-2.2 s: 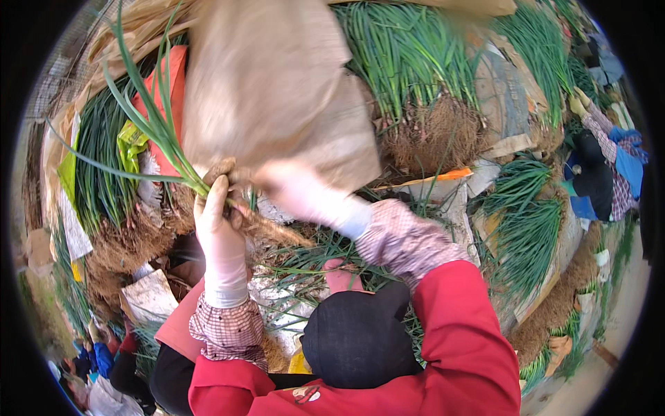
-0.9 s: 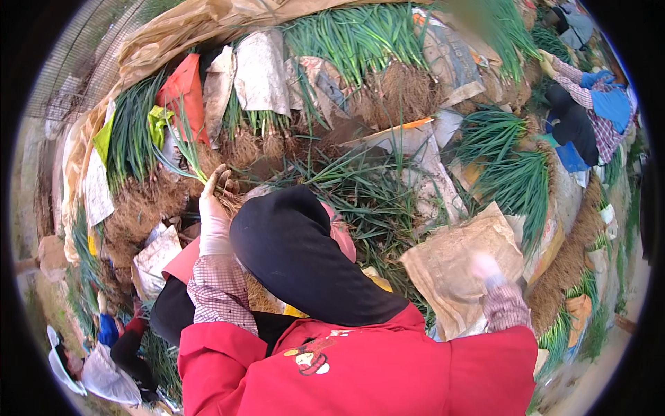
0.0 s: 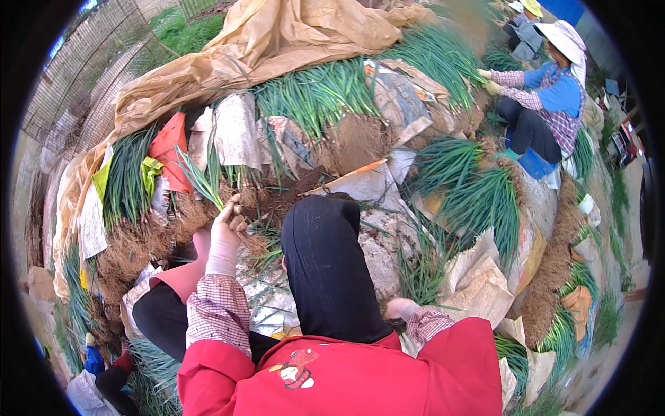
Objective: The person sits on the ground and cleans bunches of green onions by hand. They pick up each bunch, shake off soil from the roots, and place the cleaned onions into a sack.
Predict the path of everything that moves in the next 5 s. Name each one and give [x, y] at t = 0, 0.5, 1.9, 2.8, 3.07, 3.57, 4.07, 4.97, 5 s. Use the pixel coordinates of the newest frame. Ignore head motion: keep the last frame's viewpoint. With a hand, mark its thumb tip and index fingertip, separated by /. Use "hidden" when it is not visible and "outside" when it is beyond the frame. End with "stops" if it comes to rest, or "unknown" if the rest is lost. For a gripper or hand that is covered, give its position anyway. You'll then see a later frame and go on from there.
small bunch of green onions: [216, 200] [249, 168] [253, 111] [195, 125] [173, 132] [166, 175] [253, 157] [212, 186] [211, 189]
grey-brown printed sack: [289, 146] [289, 146] [289, 138] [219, 124] [228, 147] [232, 172] [243, 179] stops
large pile of green onions: [330, 112] [330, 112] [323, 107] [287, 71] [282, 86] [265, 108] [240, 116] stops
loose onion leaf scraps: [421, 279] [413, 291] hidden hidden hidden hidden hidden hidden hidden
left hand: [229, 204]/[236, 197] [260, 168]/[267, 165] [267, 111]/[263, 111] [220, 109]/[190, 99] [200, 136]/[187, 139] [177, 170]/[184, 168] [262, 164]/[271, 165] [227, 188]/[232, 189] [227, 190]/[233, 191]
right hand: [388, 314]/[393, 312] [373, 234]/[373, 233] [378, 122]/[388, 116] [338, 68]/[332, 70] [322, 70]/[325, 69] [322, 106]/[325, 99] [264, 180]/[276, 177] [262, 180]/[271, 179] [257, 185]/[265, 185]

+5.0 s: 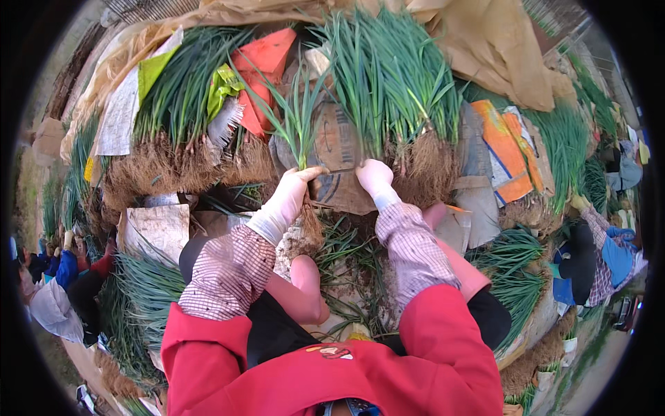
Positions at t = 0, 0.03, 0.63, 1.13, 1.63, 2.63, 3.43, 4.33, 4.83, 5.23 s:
small bunch of green onions: [301, 154] [298, 155] [313, 162] [305, 163] [293, 156] [306, 162] [311, 168] [308, 177] [300, 163] [303, 165]
left hand: [321, 168]/[326, 171] [319, 169]/[323, 172] [328, 169]/[332, 175] [321, 173]/[323, 176] [309, 168]/[316, 170] [322, 176]/[323, 185] [325, 187]/[324, 193] [330, 194]/[330, 200] [316, 177]/[322, 184] [324, 178]/[330, 179]
right hand: [355, 168]/[363, 169] [348, 172]/[355, 174] [346, 167]/[341, 168] [334, 149]/[332, 153] [368, 175]/[375, 179] [343, 187]/[348, 188] [321, 177]/[330, 184] [364, 223]/[368, 214] [380, 179]/[373, 180] [361, 170]/[369, 173]

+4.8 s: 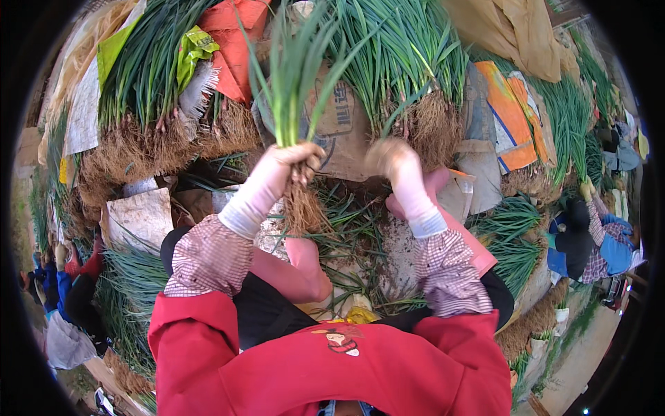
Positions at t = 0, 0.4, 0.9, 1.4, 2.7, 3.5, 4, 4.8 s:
small bunch of green onions: [288, 130] [291, 131] [300, 139] [293, 133] [296, 138] [291, 130] [303, 129] [261, 111]
left hand: [308, 146]/[315, 153] [317, 145]/[324, 145] [321, 154]/[321, 151] [312, 148]/[318, 147] [314, 152]/[314, 153] [318, 145]/[320, 146] [307, 144]/[319, 142] [267, 127]/[283, 118]
right hand: [382, 145]/[374, 146] [357, 132]/[365, 136] [331, 135]/[327, 137] [345, 123]/[357, 123] [321, 132]/[323, 142] [359, 109]/[368, 110] [323, 164]/[334, 160] [364, 105]/[374, 109]

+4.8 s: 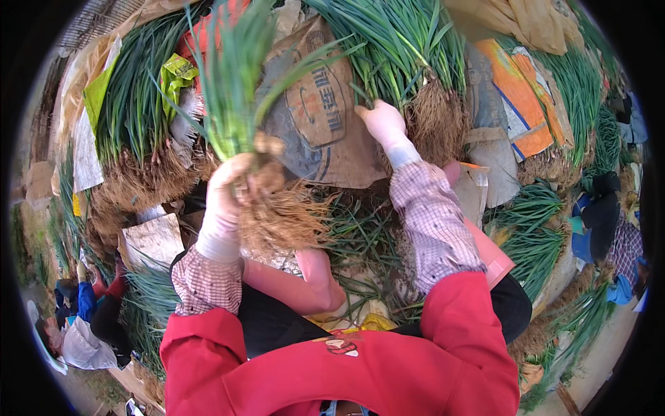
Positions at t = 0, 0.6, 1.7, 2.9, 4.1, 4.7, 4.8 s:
small bunch of green onions: [235, 140] [291, 153] [293, 153] [291, 145] [256, 140] [299, 153] [292, 150]
left hand: [242, 156]/[260, 143] [301, 170]/[315, 169] [314, 172]/[318, 170] [307, 161]/[322, 160] [270, 158]/[283, 143] [314, 171]/[321, 165] [305, 170]/[315, 163]
right hand: [361, 106]/[374, 108] [341, 144]/[333, 144] [311, 153]/[318, 151] [333, 140]/[336, 145] [368, 161]/[374, 143] [328, 146]/[334, 147] [343, 150]/[353, 154]

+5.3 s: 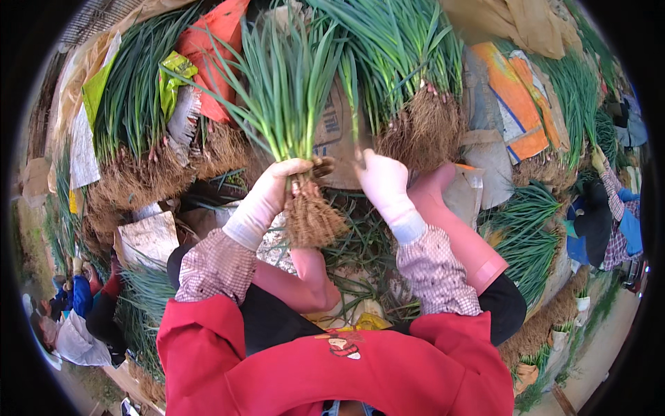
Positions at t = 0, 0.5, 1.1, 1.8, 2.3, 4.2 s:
small bunch of green onions: [292, 144] [298, 151] [268, 155] [289, 157] [292, 160] [260, 160]
left hand: [306, 164]/[319, 160] [303, 172]/[318, 170] [274, 171]/[292, 161] [294, 175]/[310, 168] [300, 177]/[312, 175] [265, 175]/[284, 171]
right hand: [354, 161]/[364, 162] [322, 163]/[318, 164] [368, 157]/[373, 159] [336, 159]/[334, 146] [361, 138]/[360, 143] [350, 173]/[348, 182]

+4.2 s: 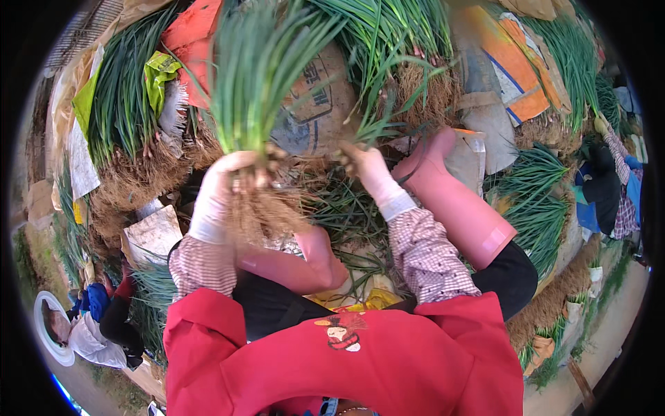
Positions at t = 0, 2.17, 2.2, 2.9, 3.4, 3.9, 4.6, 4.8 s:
small bunch of green onions: [244, 137] [243, 123] [235, 123] [149, 404] [211, 291] [218, 314] hidden hidden
left hand: [252, 153]/[272, 147] [253, 120]/[272, 112] [252, 116]/[272, 107] [145, 387]/[141, 378] [216, 270]/[218, 267] [165, 330]/[163, 317] [345, 135]/[347, 140] [333, 133]/[342, 136]
right hand: [343, 145]/[342, 154] [332, 169]/[326, 152] [317, 178]/[312, 164] [385, 160]/[386, 166] [380, 179]/[382, 184] [379, 126]/[384, 121] [345, 121]/[347, 126] [355, 106]/[347, 123]

